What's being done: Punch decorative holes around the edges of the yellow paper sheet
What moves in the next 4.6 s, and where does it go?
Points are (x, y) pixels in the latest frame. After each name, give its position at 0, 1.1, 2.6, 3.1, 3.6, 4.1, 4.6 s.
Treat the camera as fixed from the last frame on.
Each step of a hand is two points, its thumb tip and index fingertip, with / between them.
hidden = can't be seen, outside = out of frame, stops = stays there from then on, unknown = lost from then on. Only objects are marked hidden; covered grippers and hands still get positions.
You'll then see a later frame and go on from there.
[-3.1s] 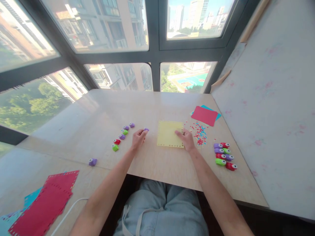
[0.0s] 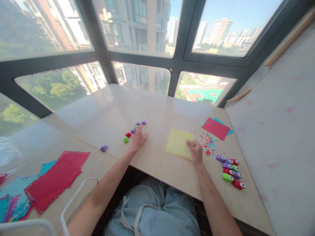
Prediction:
purple craft punch: (144, 123) (150, 125) (164, 140) (165, 142) stops
left hand: (144, 133)/(144, 125) (154, 127)/(150, 120) (161, 143)/(167, 140) (164, 143)/(168, 139) stops

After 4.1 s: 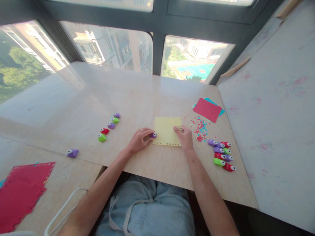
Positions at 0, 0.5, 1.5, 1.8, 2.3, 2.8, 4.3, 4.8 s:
purple craft punch: (154, 135) (153, 135) (154, 134) (154, 134) (154, 134) (154, 135) (152, 134) (144, 127)
left hand: (153, 138)/(155, 132) (153, 137)/(154, 133) (153, 137)/(155, 133) (153, 137)/(154, 133) (151, 131)/(144, 138) (157, 133)/(151, 139) (154, 134)/(150, 131) (147, 128)/(144, 127)

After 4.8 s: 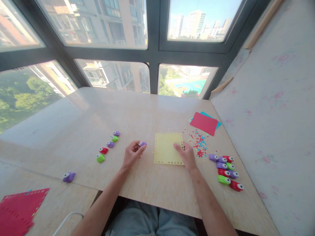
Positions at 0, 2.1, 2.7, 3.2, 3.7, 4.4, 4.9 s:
purple craft punch: (143, 144) (211, 163) stops
green craft punch: (114, 138) (114, 138) (114, 138) (123, 145) (137, 151) (145, 151) (148, 152)
left hand: (146, 145)/(143, 145) (203, 165)/(201, 167) (123, 144)/(115, 138) (128, 143)/(126, 143) (140, 152)/(140, 149) (147, 154)/(147, 146) (145, 155)/(150, 150)

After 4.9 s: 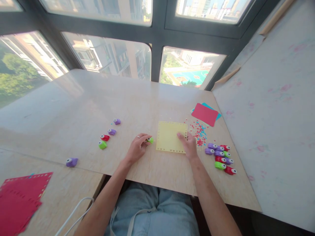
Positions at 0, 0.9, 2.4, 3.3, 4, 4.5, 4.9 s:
left hand: (147, 142)/(152, 138) (153, 145)/(156, 141) (152, 145)/(156, 140) (155, 145)/(156, 140) stops

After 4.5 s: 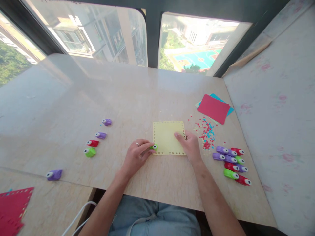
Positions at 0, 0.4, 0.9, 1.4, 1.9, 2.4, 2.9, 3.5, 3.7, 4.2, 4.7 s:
left hand: (153, 150)/(154, 145) (153, 150)/(155, 144) (153, 151)/(155, 145) (151, 149)/(154, 143) (153, 152)/(156, 146) (154, 153)/(156, 147) (146, 144)/(141, 153) (158, 151)/(147, 157) (158, 151)/(148, 156) (157, 151)/(149, 155) (158, 152)/(151, 156)

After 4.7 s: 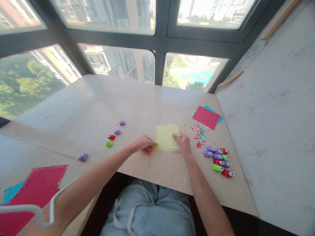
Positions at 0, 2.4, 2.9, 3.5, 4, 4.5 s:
green craft punch: (155, 145) hidden hidden hidden (203, 162) (203, 162)
purple craft punch: (117, 132) (117, 132) (117, 132) (117, 132) (117, 132) (126, 133)
left hand: (159, 145)/(153, 148) (208, 165)/(206, 167) unknown

